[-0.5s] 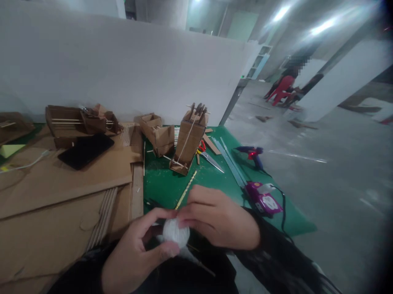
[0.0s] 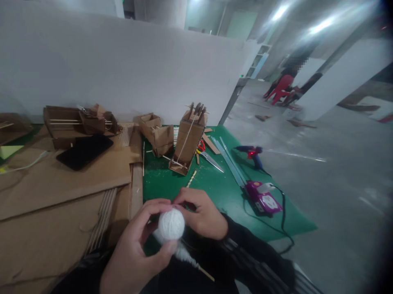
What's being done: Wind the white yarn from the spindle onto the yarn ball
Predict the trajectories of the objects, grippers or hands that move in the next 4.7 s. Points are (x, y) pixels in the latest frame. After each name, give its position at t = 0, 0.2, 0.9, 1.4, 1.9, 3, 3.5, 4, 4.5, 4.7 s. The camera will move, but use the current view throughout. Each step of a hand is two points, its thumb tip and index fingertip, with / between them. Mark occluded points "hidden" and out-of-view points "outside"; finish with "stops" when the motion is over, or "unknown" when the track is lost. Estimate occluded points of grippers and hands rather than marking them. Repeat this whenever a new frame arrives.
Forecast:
white yarn ball: (171, 225) (167, 217) (174, 228) (166, 224) (171, 224) (165, 214) (174, 232) (164, 213) (172, 229) (170, 226)
left hand: (173, 235)/(171, 211) (168, 224)/(164, 202) (174, 238)/(172, 210) (165, 233)/(162, 208) (171, 231)/(173, 209) (163, 218)/(160, 200) (174, 240)/(171, 212) (164, 219)/(164, 201) (173, 238)/(173, 218) (166, 234)/(160, 201)
right hand: (171, 205)/(173, 211) (169, 216)/(172, 224) (184, 218)/(179, 227) (161, 220)/(162, 224) (189, 238)/(189, 251) (183, 235)/(184, 244) (172, 213)/(173, 218) (173, 223)/(176, 230) (175, 215)/(174, 222) (169, 203)/(169, 206)

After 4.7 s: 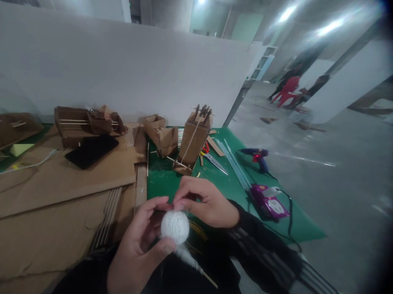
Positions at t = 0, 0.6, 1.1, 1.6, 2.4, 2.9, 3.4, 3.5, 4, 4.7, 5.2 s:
white yarn ball: (175, 227) (168, 215) (176, 231) (171, 226) (172, 224) (171, 213) (179, 232) (176, 228) (170, 216) (179, 233) (168, 215)
left hand: (172, 235)/(166, 202) (168, 220)/(169, 202) (182, 244)/(174, 216) (174, 234)/(169, 209) (162, 220)/(166, 207) (170, 215)/(170, 202) (176, 236)/(173, 210) (174, 234)/(172, 212) (170, 218)/(167, 204) (177, 243)/(173, 220) (167, 220)/(165, 205)
right hand: (175, 204)/(175, 206) (185, 243)/(185, 251) (179, 225)/(180, 229) (174, 204)/(175, 210) (162, 227)/(171, 234) (185, 242)/(190, 257) (181, 202)/(180, 207) (176, 202)/(177, 207) (187, 239)/(186, 246) (176, 205)/(177, 210) (185, 232)/(185, 240)

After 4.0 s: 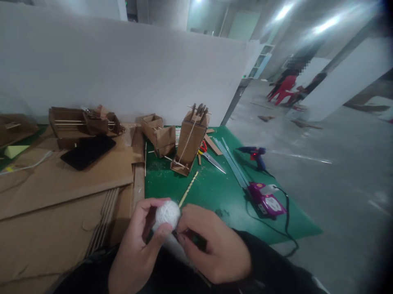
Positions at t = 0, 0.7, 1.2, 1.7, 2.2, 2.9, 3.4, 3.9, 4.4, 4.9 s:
white yarn ball: (167, 216) (175, 233) (166, 215) (175, 228) (169, 221) (169, 218) (173, 228) (167, 215) (181, 238) (173, 231)
left hand: (167, 218)/(164, 204) (174, 243)/(170, 220) (164, 220)/(162, 205) (173, 233)/(171, 211) (167, 227)/(166, 212) (168, 221)/(169, 206) (171, 234)/(168, 212) (164, 221)/(166, 199) (178, 244)/(174, 211) (172, 242)/(176, 215)
right hand: (184, 238)/(183, 245) (172, 205)/(174, 209) (182, 232)/(182, 239) (175, 219)/(174, 222) (169, 199)/(170, 202) (189, 239)/(187, 250) (169, 200)/(171, 202) (185, 228)/(184, 234) (177, 233)/(176, 240) (169, 206)/(170, 210)

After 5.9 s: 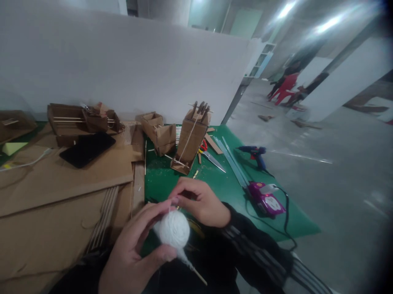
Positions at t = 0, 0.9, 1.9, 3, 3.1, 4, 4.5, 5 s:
white yarn ball: (174, 230) (172, 231) (167, 223) (161, 218) (163, 219) (160, 219) (165, 221) (169, 225)
left hand: (172, 242)/(167, 206) (175, 244)/(166, 208) (171, 237)/(166, 216) (169, 227)/(164, 215) (167, 229)/(166, 216) (166, 228)/(157, 208) (168, 230)/(164, 210) (172, 238)/(164, 205)
right hand: (171, 199)/(171, 202) (174, 208)/(173, 212) (181, 221)/(175, 228) (174, 242)/(172, 255) (178, 236)/(173, 247) (160, 220)/(160, 228) (177, 240)/(172, 250) (172, 198)/(171, 203)

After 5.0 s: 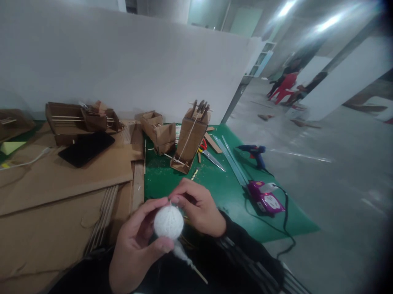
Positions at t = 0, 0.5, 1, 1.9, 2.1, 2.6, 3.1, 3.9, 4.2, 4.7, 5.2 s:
white yarn ball: (168, 224) (159, 216) (169, 228) (165, 217) (173, 233) (166, 223) (172, 229) (166, 215) (165, 211) (163, 215) (172, 228)
left hand: (171, 237)/(163, 204) (164, 219)/(157, 203) (172, 244)/(167, 209) (168, 225)/(169, 209) (174, 242)/(173, 212) (168, 237)/(161, 217) (171, 237)/(177, 219) (164, 228)/(166, 205) (164, 220)/(161, 201) (167, 221)/(164, 202) (173, 240)/(167, 215)
right hand: (172, 197)/(171, 202) (162, 234)/(160, 244) (178, 226)/(176, 237) (180, 246)/(176, 259) (182, 226)/(177, 237) (162, 222)/(166, 234) (183, 238)/(179, 250) (163, 212)/(168, 220) (170, 224)/(173, 236) (177, 234)/(174, 244) (173, 194)/(171, 198)

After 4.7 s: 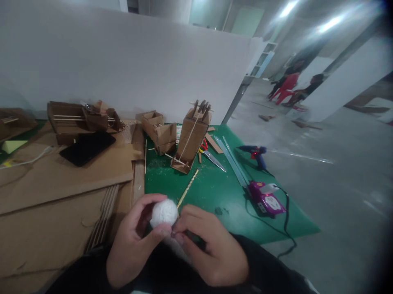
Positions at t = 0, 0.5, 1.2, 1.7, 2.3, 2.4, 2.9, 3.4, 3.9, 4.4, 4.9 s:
white yarn ball: (164, 215) (173, 228) (167, 219) (168, 229) (169, 218) (172, 225) (164, 222) (164, 221) (162, 221) (160, 209) (169, 227)
left hand: (168, 220)/(165, 202) (173, 240)/(168, 214) (167, 224)/(170, 206) (167, 239)/(163, 218) (167, 227)/(169, 210) (170, 234)/(172, 215) (161, 232)/(157, 215) (164, 229)/(166, 209) (161, 233)/(162, 210) (158, 217)/(158, 199) (168, 233)/(172, 214)
right hand: (178, 234)/(175, 244) (174, 194)/(172, 198) (184, 239)/(179, 247) (171, 199)/(169, 204) (182, 239)/(178, 249) (181, 229)/(177, 238) (171, 207)/(167, 214) (173, 231)/(168, 244) (164, 196)/(165, 203) (168, 227)/(163, 236) (173, 224)/(170, 233)

